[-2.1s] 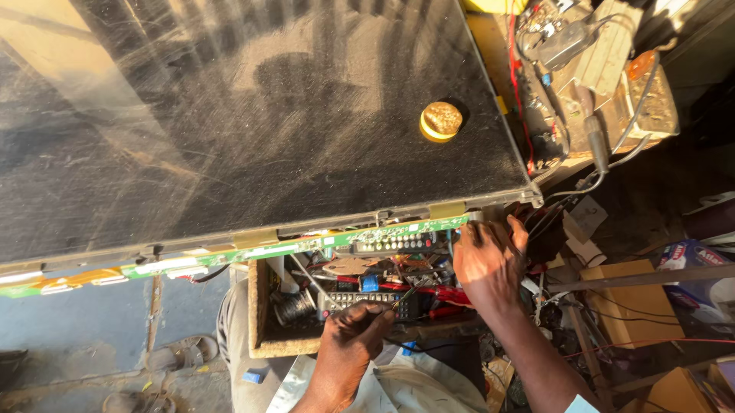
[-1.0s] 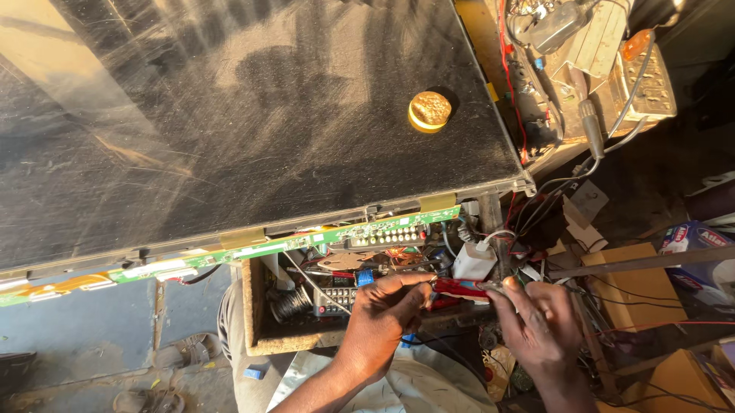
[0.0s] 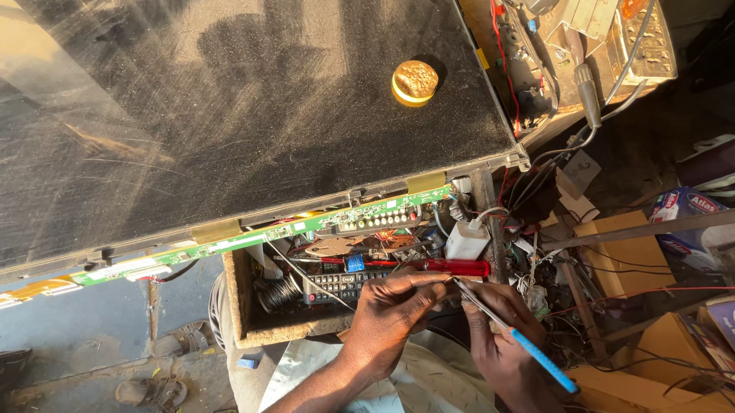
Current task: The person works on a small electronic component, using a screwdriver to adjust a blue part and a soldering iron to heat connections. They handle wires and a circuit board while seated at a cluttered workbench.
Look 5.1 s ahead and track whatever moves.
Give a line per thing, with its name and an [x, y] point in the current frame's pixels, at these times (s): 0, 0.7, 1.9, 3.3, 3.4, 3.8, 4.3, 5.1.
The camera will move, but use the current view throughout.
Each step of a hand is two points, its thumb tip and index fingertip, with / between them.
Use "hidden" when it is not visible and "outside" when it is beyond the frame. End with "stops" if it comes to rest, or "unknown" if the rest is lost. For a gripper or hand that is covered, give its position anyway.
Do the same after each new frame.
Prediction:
blue-handled wire stripper: [511, 333] [498, 336] [485, 344] [471, 339] [493, 320] [485, 346] [470, 344] [497, 334]
left hand: [439, 292]/[447, 278] [439, 295]/[449, 284] [434, 296]/[445, 285] [425, 291]/[433, 286] [428, 304]/[436, 296] [424, 290]/[435, 284] [423, 296]/[432, 289] [425, 286]/[435, 288]
right hand: [469, 302]/[469, 284] [462, 302]/[467, 284] [456, 298]/[465, 282] [460, 295]/[461, 277] [473, 274]/[474, 260] [458, 302]/[464, 288] [454, 296]/[454, 279] [460, 298]/[465, 275]

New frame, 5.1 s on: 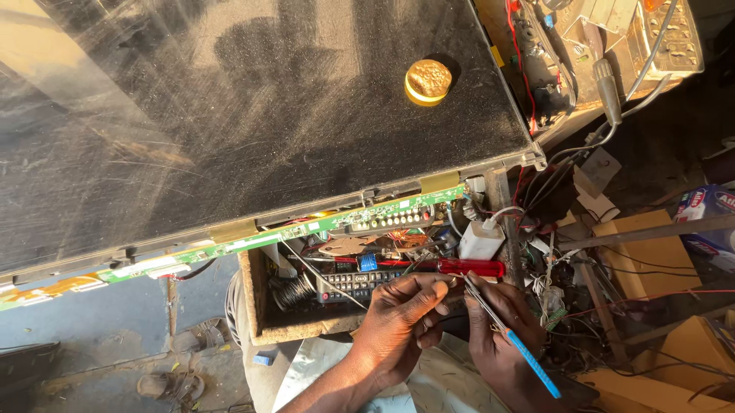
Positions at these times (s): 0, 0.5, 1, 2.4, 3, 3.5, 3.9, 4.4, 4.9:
blue-handled wire stripper: [508, 333] [505, 336] [495, 342] [521, 319] [550, 322] [552, 316] [551, 320] [549, 323] [538, 337]
short thin wire: [455, 278] [454, 281] [452, 285] [453, 278] [455, 290] stops
left hand: [435, 285]/[445, 287] [435, 289]/[444, 287] [435, 291]/[444, 286] [427, 288]/[439, 284] [445, 302]/[446, 281] stops
right hand: [471, 297]/[475, 273] [467, 299]/[472, 275] [461, 298]/[466, 278] [472, 297]/[481, 270] [472, 302]/[474, 286] [472, 295]/[467, 289] [475, 290]/[485, 280] [471, 296]/[491, 277] [464, 292]/[484, 284]

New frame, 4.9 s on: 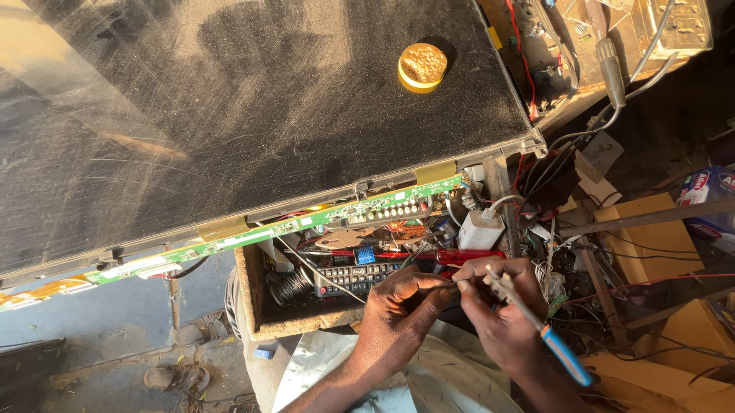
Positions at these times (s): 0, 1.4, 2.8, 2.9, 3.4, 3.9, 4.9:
blue-handled wire stripper: [541, 328] [472, 338] [508, 327] [488, 335] [471, 338] [471, 337] [482, 330]
short thin wire: [454, 283] [444, 275] [449, 286] [450, 284] [444, 278] [444, 278] [439, 272]
left hand: [447, 296]/[450, 289] [431, 282]/[442, 276] [433, 294]/[445, 282] [434, 292]/[444, 279] [434, 287]/[442, 280] [434, 289]/[441, 279] [423, 283]/[431, 274]
right hand: [465, 282]/[485, 274] [456, 294]/[460, 271] [480, 285]/[490, 268] [463, 292]/[473, 272] [454, 297]/[456, 271] [454, 297]/[456, 269] [456, 289]/[462, 264]

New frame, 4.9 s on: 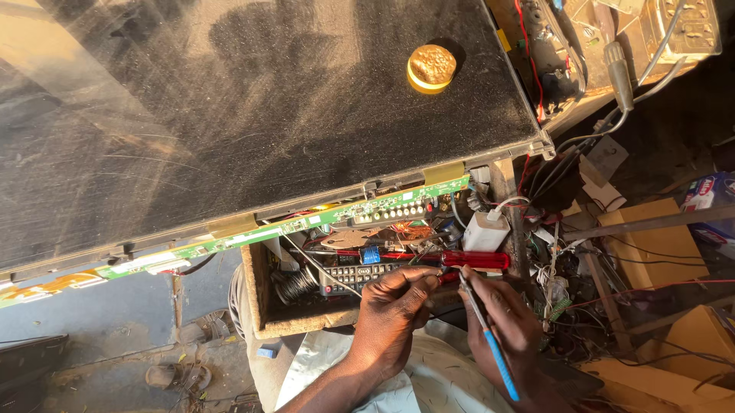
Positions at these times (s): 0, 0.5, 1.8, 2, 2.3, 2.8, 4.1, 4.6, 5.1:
blue-handled wire stripper: [487, 332] [471, 334] [496, 297] [522, 282] [524, 270] [568, 313] [468, 341] [475, 341] [494, 344]
short thin wire: [444, 274] [442, 276] [457, 291] [463, 296] [463, 300] [459, 295] [447, 282] [448, 285] [455, 287]
left hand: [429, 285]/[436, 276] [432, 287]/[440, 278] [445, 299]/[445, 300] [449, 306]/[446, 310] [457, 311]/[455, 318] [453, 304]/[458, 307] [438, 290]/[446, 281] [434, 294]/[444, 284] [441, 297]/[448, 285]
right hand: [461, 292]/[468, 267] [449, 299]/[453, 271] [492, 277]/[501, 246] [531, 261]/[541, 232] [543, 259]/[563, 225] [531, 286]/[528, 272] [464, 316]/[466, 278] [470, 310]/[461, 283] [477, 299]/[486, 286]

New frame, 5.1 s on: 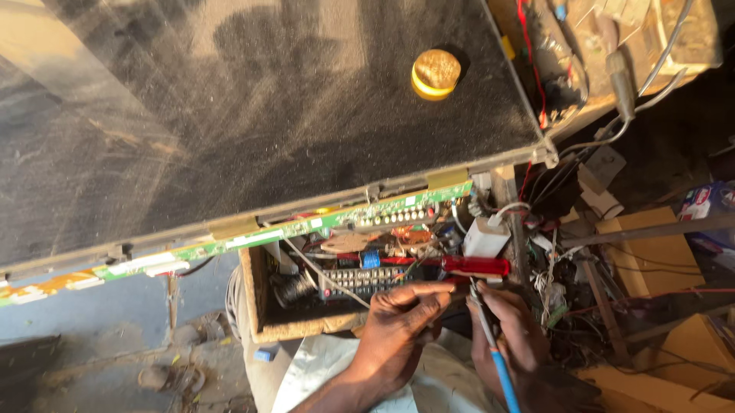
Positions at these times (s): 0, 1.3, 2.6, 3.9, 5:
blue-handled wire stripper: [494, 348] [484, 259] [473, 237] stops
short thin wire: [456, 290] [430, 291] [442, 287] [412, 288] [422, 274]
round yellow flux tin: [435, 75] [435, 75] [465, 276] [500, 127] [500, 127]
soldering iron: [617, 67] [617, 67] [617, 67] [617, 67] [623, 277]
left hand: [442, 300]/[448, 288] [420, 301]/[421, 295] [433, 292]/[424, 293] [404, 301]/[401, 303] [419, 289]/[417, 298]
right hand: [477, 302]/[487, 290] [526, 243]/[535, 209] [461, 303]/[485, 268] [533, 134]/[568, 95] [677, 300]/[673, 287]

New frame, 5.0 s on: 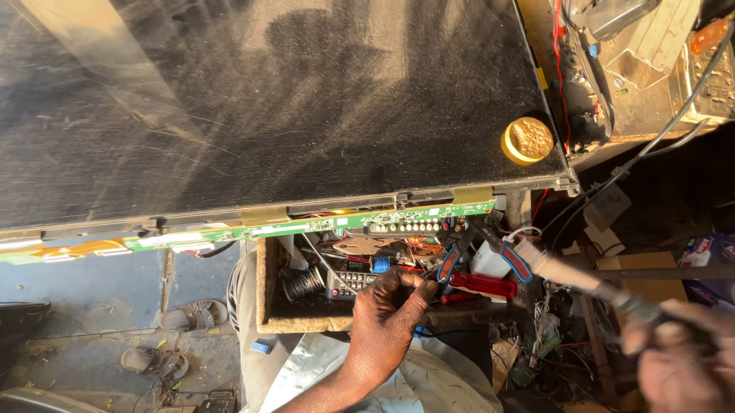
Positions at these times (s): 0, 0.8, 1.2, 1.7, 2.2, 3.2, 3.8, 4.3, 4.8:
short thin wire: [435, 274] [448, 288] [447, 289] [446, 290] [445, 290] [448, 297] stops
soldering iron: [626, 303] [551, 315] [551, 315] [549, 317] [549, 317] [553, 321] [554, 322] [557, 322] [559, 327]
left hand: [431, 288]/[428, 297] [436, 296]/[434, 301] [435, 296]/[435, 300] [435, 296]/[434, 301] [434, 298]/[430, 304] [438, 307]/[432, 311] stops
right hand: [676, 331]/[673, 318] [588, 327]/[577, 315] [587, 326]/[576, 316] [584, 330]/[578, 314] [581, 335]/[585, 319] [593, 335]/[581, 321] [594, 333]/[578, 319] [595, 337]/[582, 321] [594, 347]/[592, 325]

